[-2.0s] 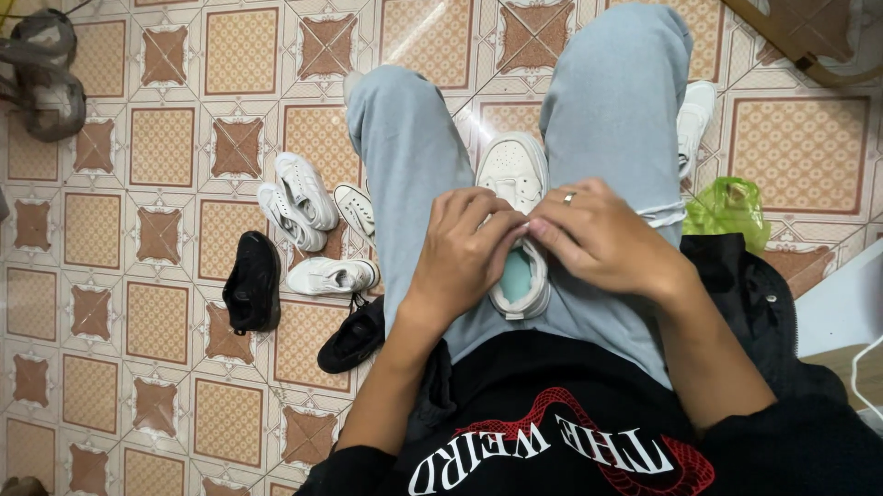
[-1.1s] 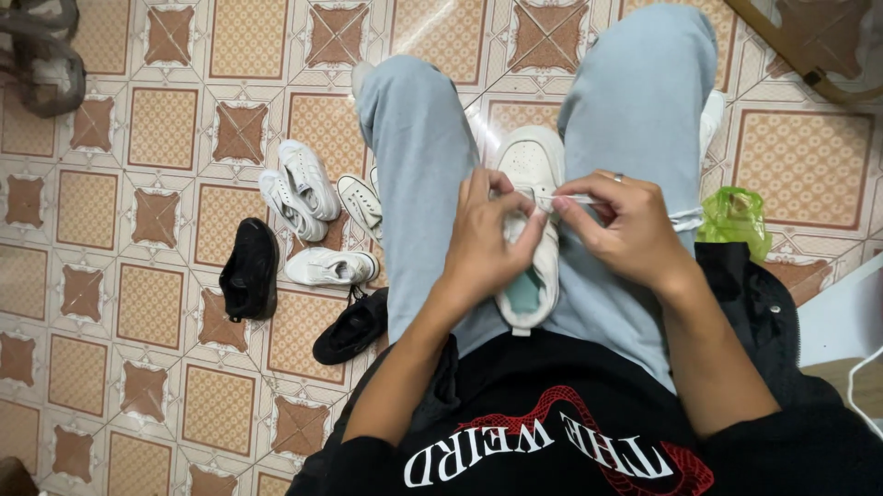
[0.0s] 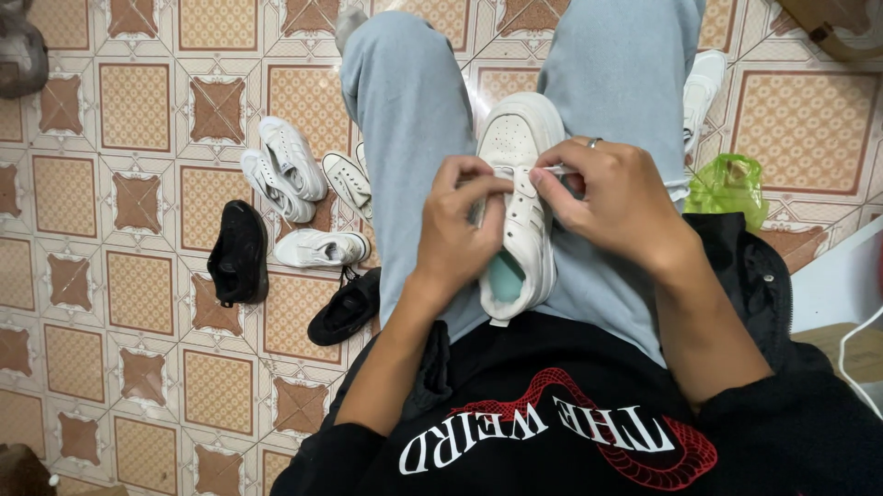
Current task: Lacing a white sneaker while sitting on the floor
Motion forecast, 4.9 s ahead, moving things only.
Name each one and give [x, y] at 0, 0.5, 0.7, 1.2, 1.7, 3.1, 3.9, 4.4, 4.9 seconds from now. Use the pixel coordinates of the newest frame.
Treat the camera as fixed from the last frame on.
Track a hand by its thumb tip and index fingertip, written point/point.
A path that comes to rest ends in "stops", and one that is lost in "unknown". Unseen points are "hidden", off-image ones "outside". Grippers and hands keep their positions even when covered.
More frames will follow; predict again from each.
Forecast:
white sneaker with teal insole: [520, 211] [534, 212] [498, 201] [519, 211] [523, 202] [513, 214] [512, 210] [507, 211] [500, 202]
white shoelace: [526, 171] [567, 171] [501, 175] [536, 167] [555, 170] [533, 177] [527, 167] [519, 166] [493, 156]
left hand: [500, 194]/[514, 190] [574, 205]/[564, 189] [607, 208]/[604, 173] [530, 199]/[518, 178] [526, 167]/[520, 164] [502, 187]/[491, 186] [479, 189]/[472, 189] [482, 177]/[474, 179] [433, 162]/[426, 165]
right hand: [541, 175]/[546, 174] [577, 182]/[570, 172] [578, 209]/[563, 186] [550, 170]/[546, 163] [540, 208]/[552, 167] [553, 190]/[548, 189] [563, 169]/[572, 171] [544, 177]/[554, 179] [521, 147]/[536, 145]

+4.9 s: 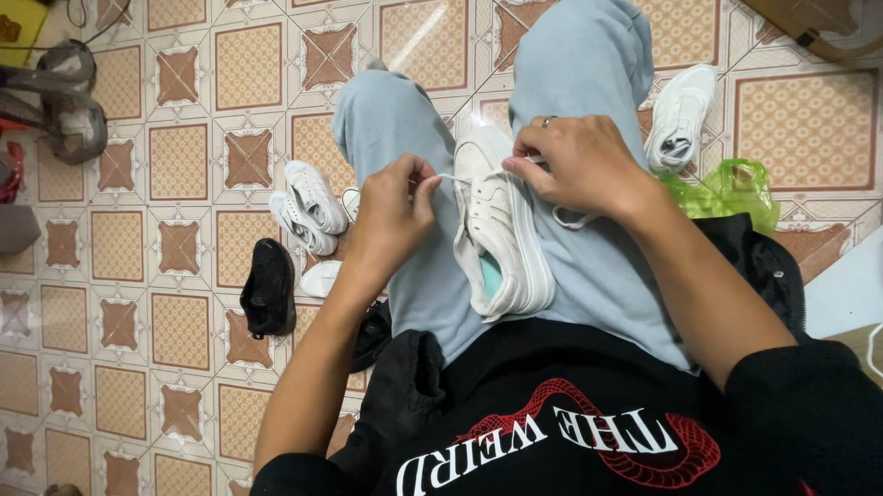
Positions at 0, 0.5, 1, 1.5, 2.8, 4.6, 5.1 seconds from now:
white sneaker with teal insole: [501, 218] [493, 218] [482, 184] [493, 179] [490, 190] stops
white shoelace: [490, 175] [488, 176] [493, 161] [500, 161] [508, 152] [491, 170] [489, 170]
left hand: [436, 184]/[429, 186] [439, 162]/[432, 169] [465, 134]/[455, 141] [407, 160]/[401, 166] [454, 169]/[446, 161] [82, 335]/[106, 346] outside/[56, 382]
right hand: [516, 166]/[531, 164] [477, 213]/[491, 170] [475, 222]/[501, 150] [534, 182]/[539, 159] [559, 148]/[571, 153] unknown

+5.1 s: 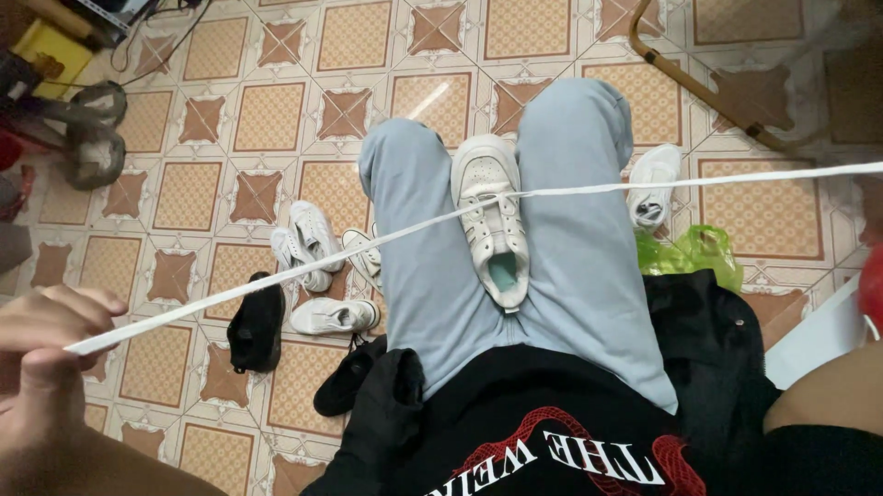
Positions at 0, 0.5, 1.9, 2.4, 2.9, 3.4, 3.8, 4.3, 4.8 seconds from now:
white sneaker with teal insole: [491, 220] [491, 220] [495, 214] [494, 208] [490, 206] [491, 203] [490, 201] stops
white shoelace: [494, 198] [499, 192] [527, 192] [492, 187] [481, 191] [483, 188] stops
left hand: [54, 343]/[95, 353] [356, 322]/[345, 336] [501, 232]/[467, 190] [478, 216]/[473, 189] [470, 213]/[470, 190] [469, 212]/[471, 191] [469, 211]/[470, 190] stops

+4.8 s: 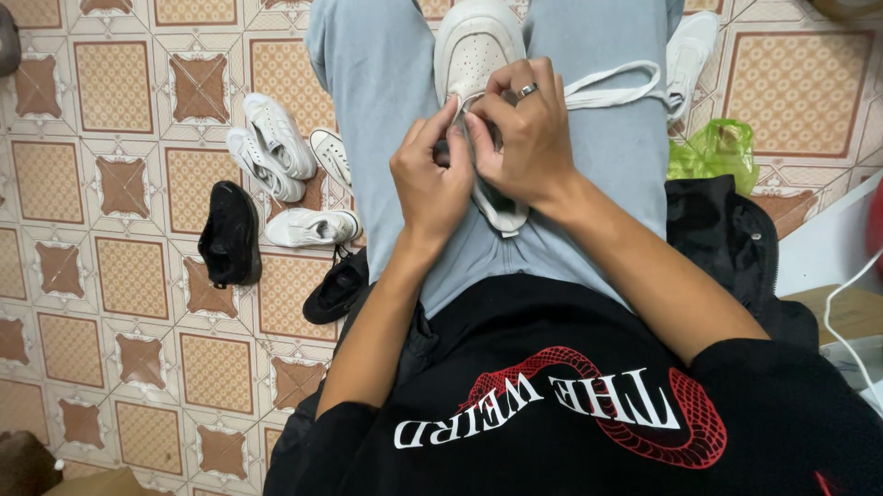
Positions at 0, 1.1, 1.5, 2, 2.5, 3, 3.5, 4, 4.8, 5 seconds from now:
white shoelace: [469, 99] [465, 93] [452, 101] [449, 113] [459, 114] [466, 115] [465, 111] [465, 113] [479, 102] [483, 103]
left hand: [456, 132]/[456, 100] [455, 110]/[456, 98] [428, 95]/[433, 94] [211, 84]/[212, 89] [36, 140]/[39, 146] [29, 147]/[35, 157] [35, 153]/[38, 160] [25, 152]/[34, 160] [3, 165]/[8, 167] [9, 177]/[11, 179]
right hand: [473, 116]/[479, 119] [472, 103]/[473, 100] [471, 112]/[475, 111] [485, 125]/[486, 128] [478, 123]/[482, 122] [481, 122]/[491, 124] [492, 130]/[490, 123] [490, 112]/[501, 122] [500, 121]/[513, 100] [527, 96]/[536, 82]

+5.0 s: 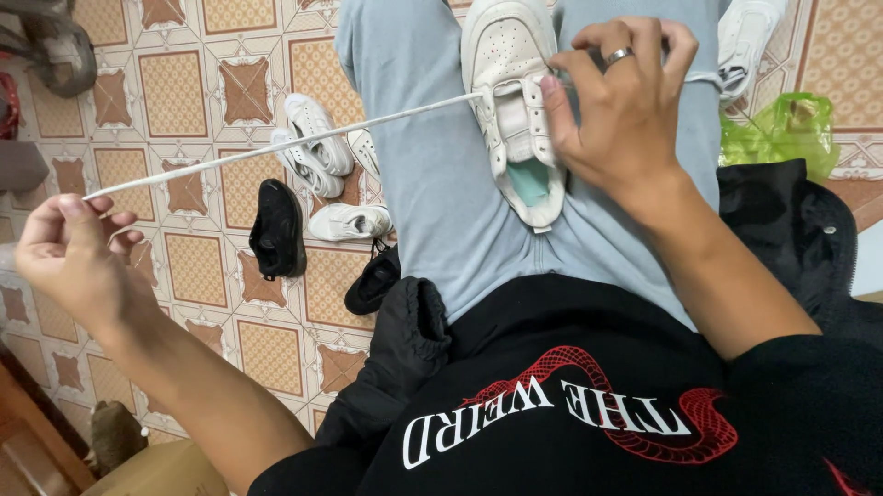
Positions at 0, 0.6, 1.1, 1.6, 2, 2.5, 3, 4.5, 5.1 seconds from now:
white sneaker with teal insole: [513, 113] [518, 108] [512, 110] [503, 111] [507, 114] [505, 113] [504, 112] [503, 137] [503, 137]
left hand: [68, 193]/[70, 195] [252, 167]/[240, 160] [482, 92]/[468, 82] [459, 104]/[452, 107] [445, 111]/[444, 114] [408, 114]/[405, 114] [422, 113]/[416, 119] [364, 210]/[370, 226] unknown
right hand: [545, 78]/[556, 62] [550, 76]/[565, 72] [545, 76]/[556, 72] [540, 72]/[552, 67] [531, 77]/[542, 77] [526, 75]/[541, 77] [532, 72]/[544, 68] [639, 100]/[634, 120] unknown

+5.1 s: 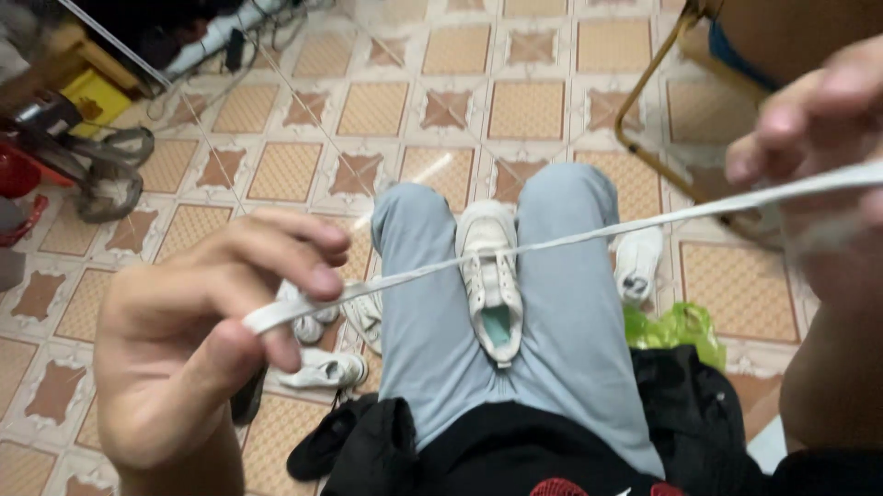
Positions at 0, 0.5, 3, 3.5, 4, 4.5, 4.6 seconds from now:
white sneaker with teal insole: [490, 280] [490, 280] [490, 280] [490, 280] [497, 263] stops
white shoelace: [488, 254] [469, 316] [478, 259] [491, 252] [495, 246] stops
left hand: [267, 339]/[292, 379] [398, 190]/[443, 243] [141, 269]/[119, 307] [432, 280]/[419, 276] [473, 254]/[464, 259] [479, 253]/[472, 256] [479, 253]/[473, 255]
right hand: [864, 218]/[839, 131] [679, 139]/[604, 192] [729, 179]/[699, 134] [515, 270]/[513, 261] [500, 263]/[497, 255] stops

